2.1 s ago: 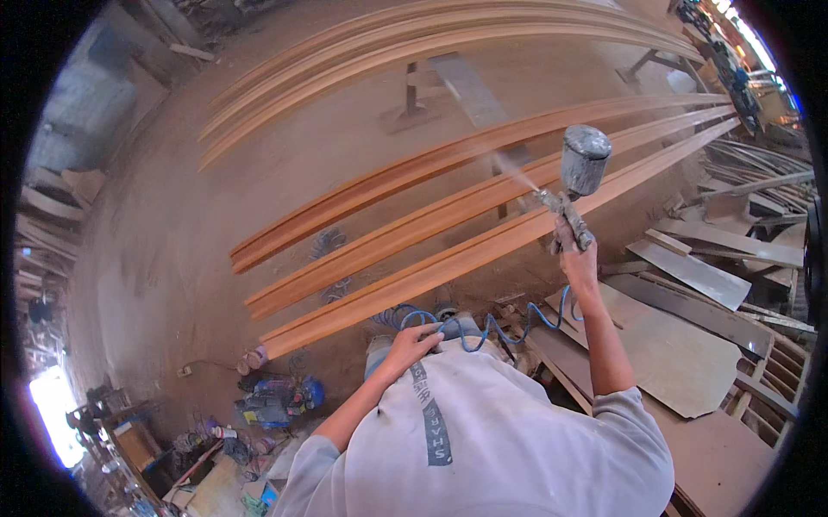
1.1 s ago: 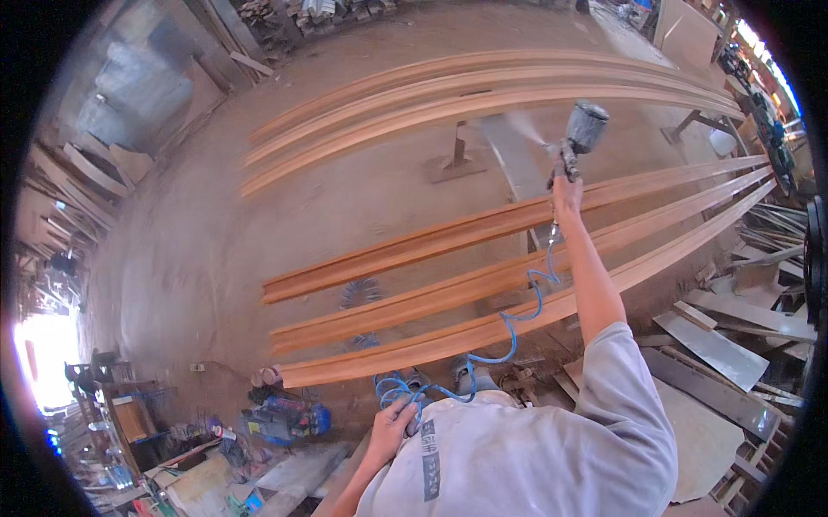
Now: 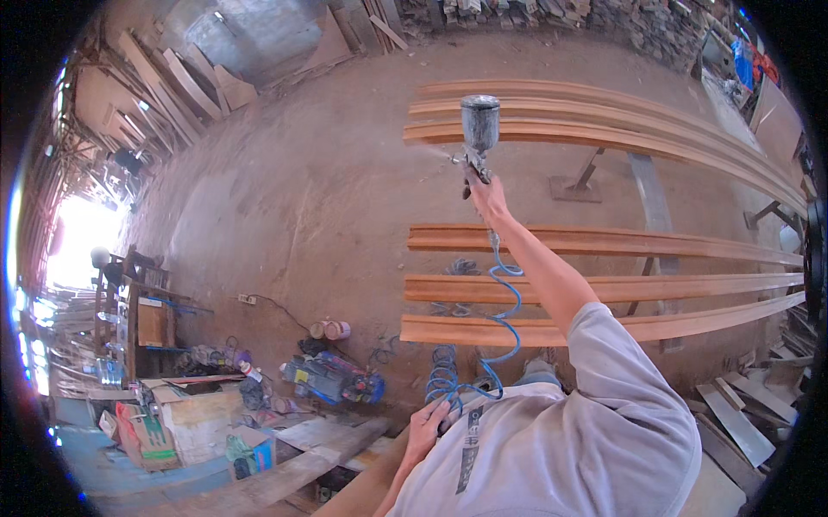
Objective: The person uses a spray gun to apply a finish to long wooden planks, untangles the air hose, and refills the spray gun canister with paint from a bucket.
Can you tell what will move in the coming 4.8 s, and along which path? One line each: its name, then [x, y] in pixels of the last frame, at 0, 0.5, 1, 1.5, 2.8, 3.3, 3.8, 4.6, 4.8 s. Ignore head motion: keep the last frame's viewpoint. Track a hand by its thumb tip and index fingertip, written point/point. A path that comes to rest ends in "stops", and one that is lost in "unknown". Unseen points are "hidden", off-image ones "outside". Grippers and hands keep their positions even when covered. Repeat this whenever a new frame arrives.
metal spray gun with canister: [479, 147] [603, 145] [712, 179] [735, 187] [482, 103] [479, 90] [598, 99] [732, 152] [751, 186]
blue coiled air hose: [476, 385] [540, 368] [604, 362] [604, 359] [490, 346] [496, 338] [567, 328] [625, 332] [626, 353]
left hand: [445, 404]/[454, 407] [510, 379]/[514, 376] [574, 368]/[570, 366] [569, 373]/[565, 372] [459, 400]/[468, 404] [471, 394]/[478, 403] [534, 375]/[536, 387] [588, 354]/[585, 368] [592, 353]/[587, 363]
right hand: [465, 168]/[469, 188] [594, 167]/[590, 174] [697, 181]/[690, 195] [721, 176]/[714, 191] [465, 110]/[469, 133] [463, 95]/[466, 113] [584, 103]/[580, 119] [719, 143]/[711, 155] [738, 182]/[728, 193]

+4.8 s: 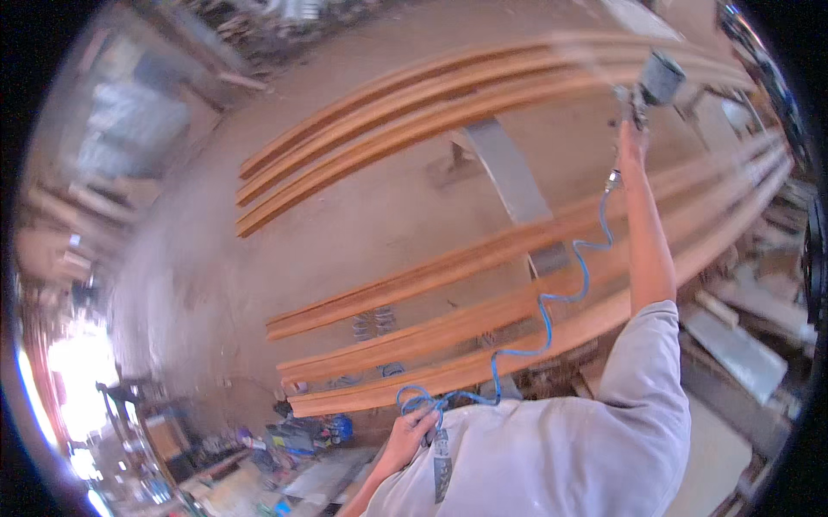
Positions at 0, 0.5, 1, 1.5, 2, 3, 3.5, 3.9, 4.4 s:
metal spray gun with canister: [648, 98] [562, 379] [534, 448] [671, 397] [753, 314] [705, 318] [679, 276] [611, 296] [707, 239]
blue coiled air hose: [489, 396] [458, 445] [465, 471] [551, 436] [642, 386] [647, 362] [611, 396] [591, 411] [636, 345]
left hand: [435, 413]/[440, 418] [429, 441]/[434, 439] [445, 465]/[451, 457] [539, 431]/[539, 422] [637, 387]/[631, 388] [645, 361]/[637, 358] [646, 373]/[637, 371] [617, 395]/[614, 397] [662, 336]/[654, 335]
right hand: [623, 103]/[615, 120] [532, 421]/[542, 409] [507, 483]/[515, 473] [648, 419]/[638, 425] [742, 325]/[735, 325] [698, 358]/[698, 350] [684, 320]/[680, 314] [626, 334]/[621, 328] [709, 273]/[709, 277]

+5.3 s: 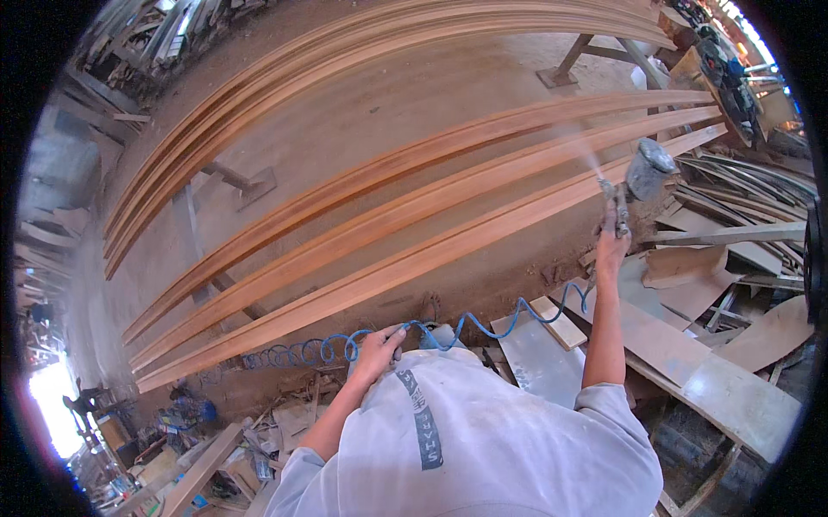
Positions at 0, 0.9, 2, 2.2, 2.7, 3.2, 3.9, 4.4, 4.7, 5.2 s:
metal spray gun with canister: [637, 191] [307, 296] [533, 267] [610, 242] [675, 216] [501, 254] [238, 381] [413, 336] [510, 320] [641, 271]
blue coiled air hose: [408, 326] [302, 396] [391, 334] [435, 326] [451, 319] [391, 344] [295, 422] [325, 369] [419, 337] [534, 292]
left hand: [403, 333]/[407, 331] [331, 386]/[335, 381] [396, 339]/[399, 334] [429, 331]/[430, 327] [447, 325]/[449, 321] [393, 349]/[396, 344] [319, 412]/[321, 406] [365, 367]/[369, 361] [411, 345]/[414, 342] [531, 285]/[527, 287]
right hand: [609, 208]/[608, 208] [320, 340]/[324, 332] [515, 306]/[514, 300] [590, 270]/[586, 266] [649, 226]/[648, 227] [492, 297]/[488, 288] [265, 406]/[271, 393] [415, 380]/[421, 369] [489, 368]/[497, 362] [624, 294]/[620, 297]

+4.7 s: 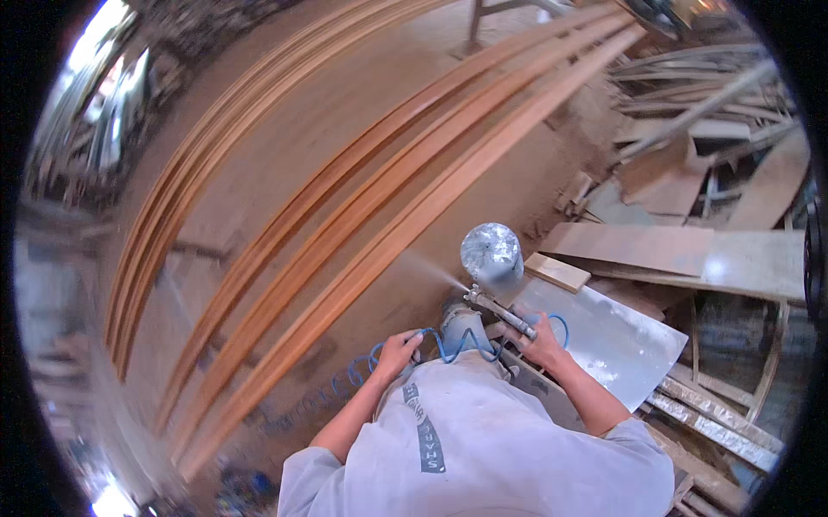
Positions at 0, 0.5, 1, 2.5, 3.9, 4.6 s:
metal spray gun with canister: [494, 282] [609, 194] [649, 135] [675, 51] [577, 145] [570, 96]
blue coiled air hose: [420, 332] [513, 252] [578, 189] [628, 109] [554, 241] [559, 203]
left hand: [415, 341]/[418, 339] [507, 246]/[506, 250] [568, 175]/[566, 182] [615, 105]/[610, 110] [581, 199]/[574, 203] [578, 177]/[574, 185]
right hand: [491, 333]/[498, 327] [600, 220]/[597, 226] [642, 147]/[638, 155] [669, 49]/[666, 59] [604, 152]/[595, 147] [597, 117]/[592, 116]

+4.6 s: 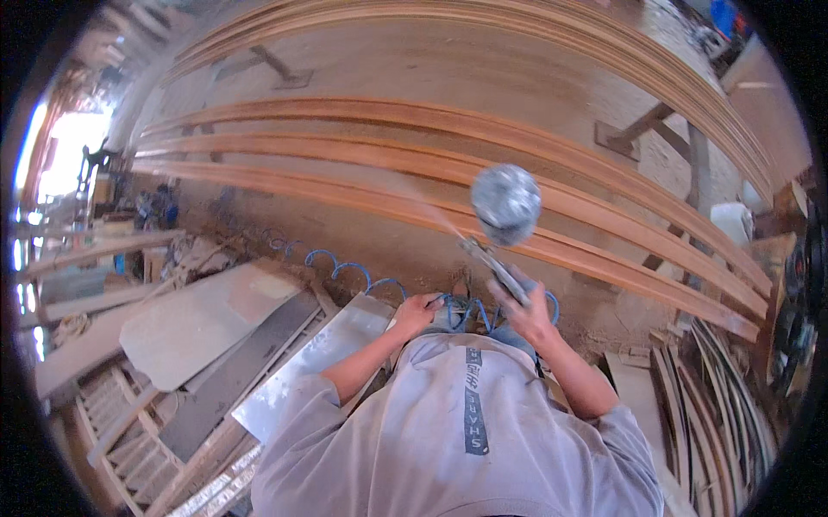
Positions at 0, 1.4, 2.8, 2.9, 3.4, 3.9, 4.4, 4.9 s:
metal spray gun with canister: [502, 237] [752, 367] [710, 297] [694, 285] [518, 192] [574, 174] [724, 294] [747, 335]
blue coiled air hose: [395, 287] [619, 342] [545, 315] [531, 311] [393, 307] [416, 296] [542, 297] [473, 312]
left hand: [442, 302]/[439, 302] [601, 320]/[595, 316] [537, 309]/[530, 306] [520, 308]/[515, 305] [431, 312]/[430, 307] [445, 303]/[444, 296] [534, 299]/[529, 296] [529, 319]/[521, 314]
right hand: [488, 288]/[495, 282] [744, 361]/[735, 364] [695, 312]/[689, 306] [677, 303]/[671, 298] [508, 234]/[506, 242] [558, 213]/[552, 211] [708, 301]/[698, 300] [718, 314]/[709, 306]

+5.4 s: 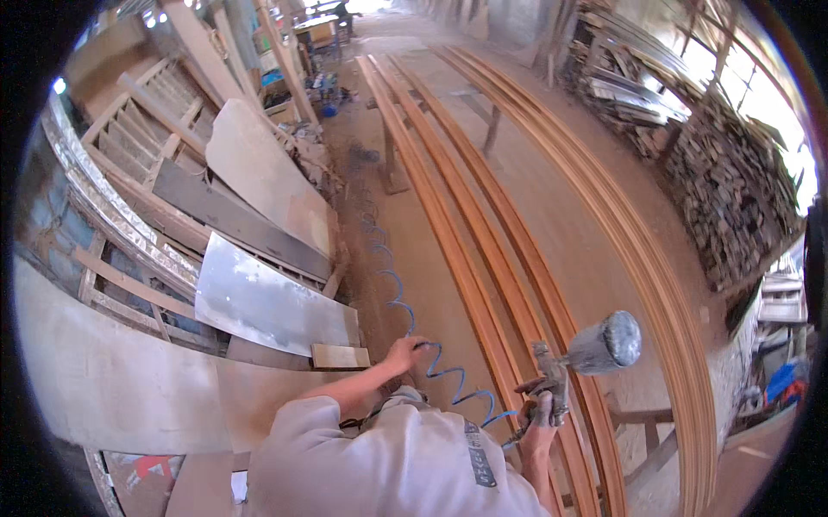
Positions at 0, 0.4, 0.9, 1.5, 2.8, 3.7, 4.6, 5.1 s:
metal spray gun with canister: [572, 362] [454, 232] [417, 133] [395, 76] [370, 38] [397, 19] [438, 39] [436, 46]
blue coiled air hose: [409, 317] [360, 254] [335, 183] [337, 104] [342, 27] [357, 22] [409, 48] [422, 46]
left hand: [427, 344]/[426, 340] [372, 282]/[373, 280] [337, 193]/[338, 196] [336, 110]/[337, 110] [334, 24]/[338, 18] [352, 19]/[354, 20] [411, 44]/[413, 45] [430, 37]/[431, 39]
right hand: [545, 388]/[537, 385] [440, 262]/[435, 264] [407, 145]/[403, 155] [385, 83]/[385, 90] [361, 40]/[361, 49] [388, 22]/[389, 27] [426, 41]/[428, 45] [422, 46]/[424, 48]

